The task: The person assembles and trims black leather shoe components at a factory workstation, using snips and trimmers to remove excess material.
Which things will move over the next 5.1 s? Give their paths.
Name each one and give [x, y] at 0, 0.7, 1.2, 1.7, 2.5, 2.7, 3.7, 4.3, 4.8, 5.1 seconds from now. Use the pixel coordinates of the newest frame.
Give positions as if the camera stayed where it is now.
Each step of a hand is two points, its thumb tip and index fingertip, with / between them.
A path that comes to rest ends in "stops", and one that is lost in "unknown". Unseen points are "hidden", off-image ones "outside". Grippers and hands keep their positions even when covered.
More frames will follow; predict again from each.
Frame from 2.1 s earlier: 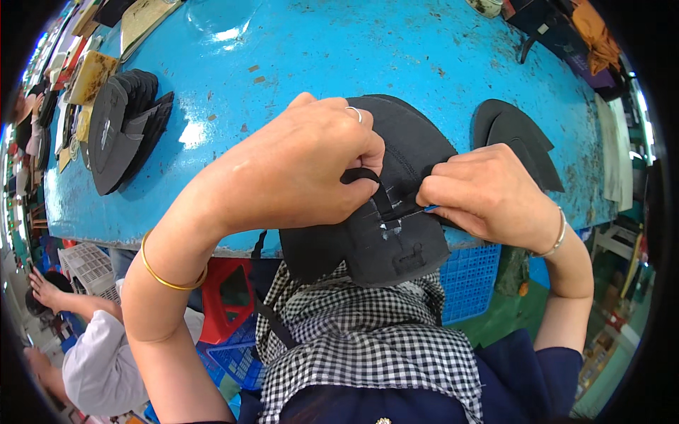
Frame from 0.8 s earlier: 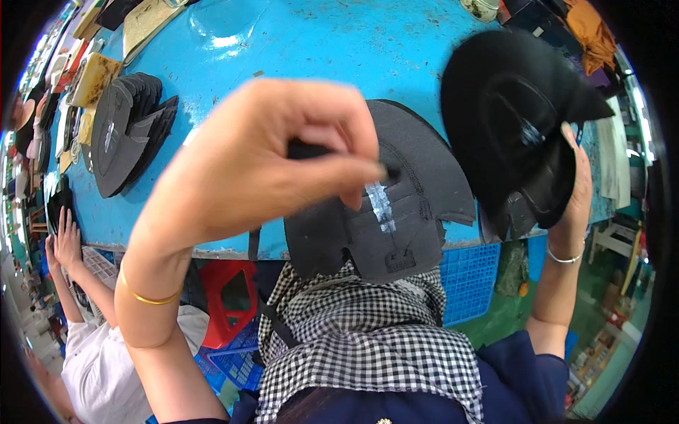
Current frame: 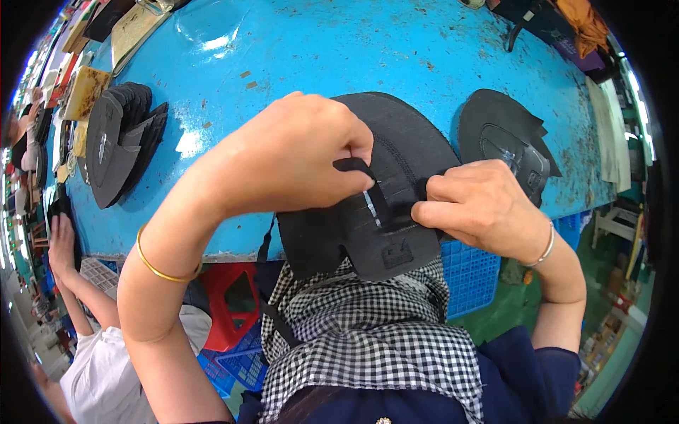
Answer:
blue-handled thread snips: [414, 218] [401, 168] [318, 231] [564, 148] [531, 83] [495, 101] [551, 101] [442, 207] [449, 167] [437, 176]
long black tape strip: [355, 166] [357, 161] [230, 148] [404, 85] hidden hidden [307, 189] [387, 230] [360, 182] [365, 185]
black shoe upper, dark stitching: [373, 191] [373, 191] [373, 191] [496, 157] [512, 160] [512, 160] [505, 180] [521, 151] stops
left hand: [357, 178]/[349, 161] [351, 171]/[346, 157] [209, 3]/outside [468, 117]/[441, 97] [458, 235]/[456, 229] [455, 234]/[454, 226] [337, 195]/[346, 194] [380, 243]/[380, 212] [366, 203]/[363, 189] [374, 208]/[371, 197]
right hand: [432, 213]/[437, 208] [398, 184]/[416, 157] [354, 223]/[367, 203] [552, 150]/[531, 150] [530, 98]/[529, 82] [503, 112]/[500, 94] [542, 119]/[536, 114] [412, 233]/[408, 220] [445, 174]/[453, 170] [438, 187]/[444, 179]

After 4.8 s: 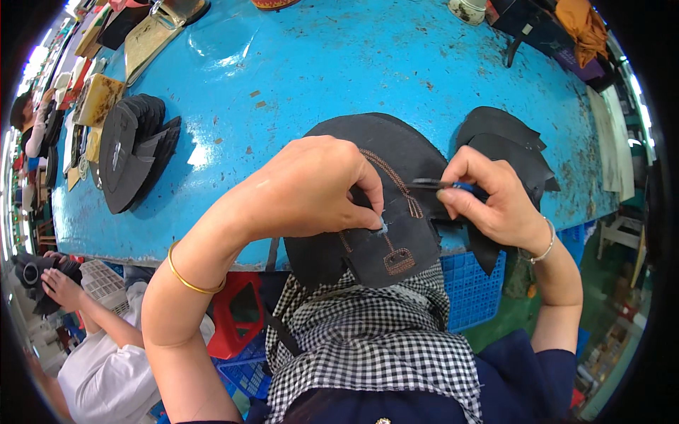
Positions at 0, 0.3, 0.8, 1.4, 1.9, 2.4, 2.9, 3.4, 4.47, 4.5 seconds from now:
blue-handled thread snips: [446, 185] [435, 194] [418, 234] [401, 178] [380, 229] [486, 213] [551, 154] [411, 221] [531, 185] [535, 186]
long black tape strip: [363, 199] [367, 203] [359, 198] [349, 176] [349, 138] [236, 225] [363, 198] [346, 175] [351, 299] [351, 299]
black shoe upper, orange stitching: [373, 199] [373, 199] [373, 199] [373, 199] [373, 199] [433, 106] [506, 171] stops
left hand: [368, 219]/[366, 206] [375, 224]/[373, 214] [356, 204]/[347, 190] [343, 185]/[342, 173] [337, 155]/[341, 149] [298, 138]/[297, 119] [368, 212]/[363, 203] [350, 190]/[343, 174] [457, 325]/[468, 312] [466, 321]/[475, 309]
right hand: [442, 193]/[450, 188] [435, 204]/[441, 197] [425, 224]/[430, 217] [405, 190]/[412, 165] [390, 218]/[387, 198] [473, 159]/[469, 124] [547, 165]/[538, 152] [422, 220]/[420, 210] [532, 181]/[528, 177] [533, 183]/[530, 180]

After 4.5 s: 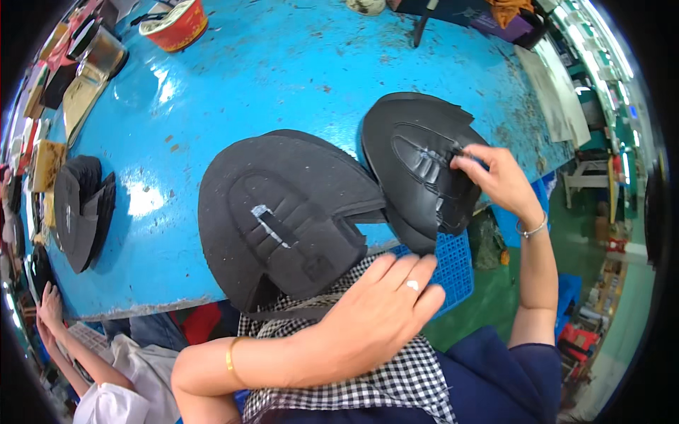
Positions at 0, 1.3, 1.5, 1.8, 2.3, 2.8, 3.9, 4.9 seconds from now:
blue-handled thread snips: [466, 157] [463, 69] [387, 161] [271, 270] [358, 219] [444, 164] [297, 206] hidden
long black tape strip: [286, 315] hidden hidden hidden [122, 286] [280, 217] [275, 201] [260, 220]
black shoe upper, orange stitching: [422, 159] [434, 159] [419, 126] [419, 126] hidden hidden hidden hidden
black shoe upper, dark stitching: [278, 217] [278, 217] [278, 217] [278, 217] [405, 142] [412, 159] [412, 159] hidden
black shoe upper, orange stitching: hidden hidden hidden hidden [256, 236] [256, 236] [256, 236] [444, 136]
left hand: [412, 313]/[418, 299] [414, 252]/[415, 243] [421, 275]/[428, 263] [364, 367]/[369, 358] [109, 270]/[99, 266] [282, 236]/[282, 226] [256, 212]/[260, 202] [271, 235]/[271, 229]
right hand: [462, 155]/[459, 153] [452, 76]/[452, 68] [372, 162]/[356, 143] [295, 257]/[269, 225] [471, 119]/[446, 114] [435, 172]/[436, 163] [303, 217]/[317, 191] [503, 132]/[486, 118]

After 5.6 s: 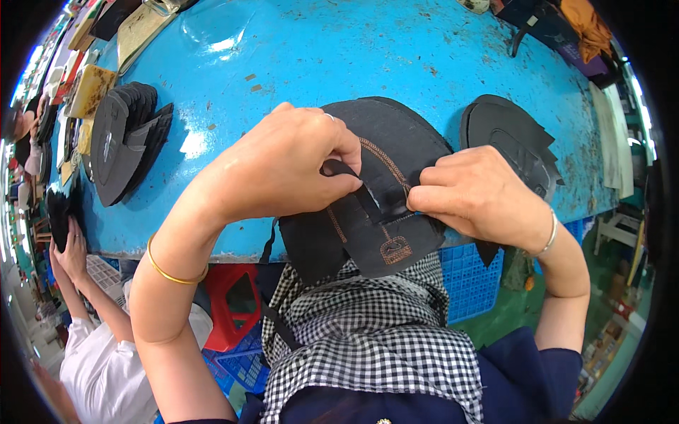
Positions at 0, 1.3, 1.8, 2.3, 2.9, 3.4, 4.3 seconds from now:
blue-handled thread snips: [404, 214] [333, 228] [462, 190] [545, 163] [401, 205] [373, 177] hidden
long black tape strip: [341, 167] [218, 164] [256, 236] [358, 187] [350, 173] [343, 168] [321, 176]
black shoe upper, orange stitching: [369, 191] [369, 191] [506, 120] [510, 141] [510, 141] [510, 141] hidden
black shoe upper, dark stitching: hidden hidden [373, 190] [373, 190] [373, 190] [373, 190] [526, 121]
left hand: [348, 184]/[341, 168] [218, 37]/[249, 6] [334, 157]/[327, 123] [363, 204]/[361, 195] [345, 186]/[344, 171] [340, 181]/[343, 171] [359, 201]/[352, 192]
right hand: [426, 207]/[430, 199] [360, 234]/[372, 215] [561, 160]/[544, 131] [538, 168]/[535, 153] [421, 204]/[421, 194] [383, 186]/[393, 162] [569, 156]/[560, 124]

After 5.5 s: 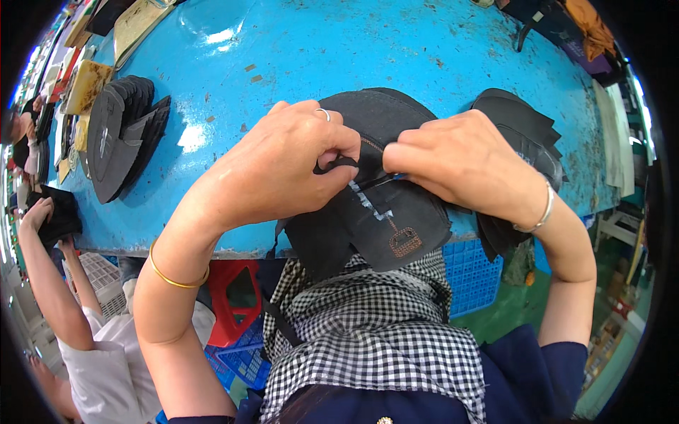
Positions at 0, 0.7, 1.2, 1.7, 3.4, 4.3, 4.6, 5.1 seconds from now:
blue-handled thread snips: [390, 178] [413, 156] [388, 128] [478, 106] [516, 149] [587, 156] [602, 159] [423, 208]
long black tape strip: [339, 162] hidden hidden hidden [90, 142] [282, 120] [348, 178] [373, 186]
black shoe upper, orange stitching: [366, 189] [366, 189] [366, 189] [366, 189] [366, 189] [528, 106] [533, 129] [533, 129]
left hand: [342, 172]/[336, 162] [303, 198]/[304, 209] [348, 234]/[346, 228] [483, 260]/[484, 244] [179, 42]/[189, 20] [266, 119]/[253, 114] [371, 204]/[368, 191] [379, 200]/[377, 187]
right hand: [403, 181]/[404, 163] [400, 168]/[406, 153] [392, 142]/[384, 138] [484, 110]/[481, 96] [498, 149]/[499, 138] [568, 127]/[558, 133] [599, 154]/[591, 142] [436, 207]/[436, 198]

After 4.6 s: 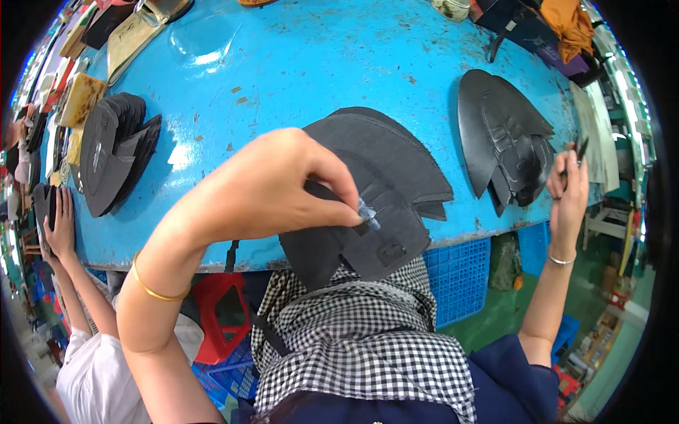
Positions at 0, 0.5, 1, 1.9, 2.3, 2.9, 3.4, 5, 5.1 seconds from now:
blue-handled thread snips: [577, 157] [397, 217] [376, 202] [333, 250] [356, 236] [389, 214] [375, 192] [479, 177] [453, 184]
long black tape strip: [324, 192] [349, 199] [336, 180] [318, 78] [317, 176] [344, 192] [326, 176] [349, 192] [348, 192]
black shoe upper, dark stitching: [366, 199] [366, 199] [366, 199] [366, 199] [495, 117] [482, 133] [482, 133] hidden hidden
left hand: [345, 214]/[342, 203] [355, 212]/[353, 200] [332, 194]/[325, 182] [294, 91]/[304, 80] [351, 197]/[347, 188] [343, 199]/[335, 181] [331, 190]/[326, 177] [348, 206]/[347, 197] [349, 205]/[348, 197]
right hand: [573, 153]/[564, 143] [409, 216]/[408, 207] [398, 204]/[394, 191] [369, 237]/[367, 219] [545, 134]/[531, 113] [414, 208]/[412, 199] [388, 191]/[389, 174] [477, 170]/[474, 158] [458, 183]/[457, 171]

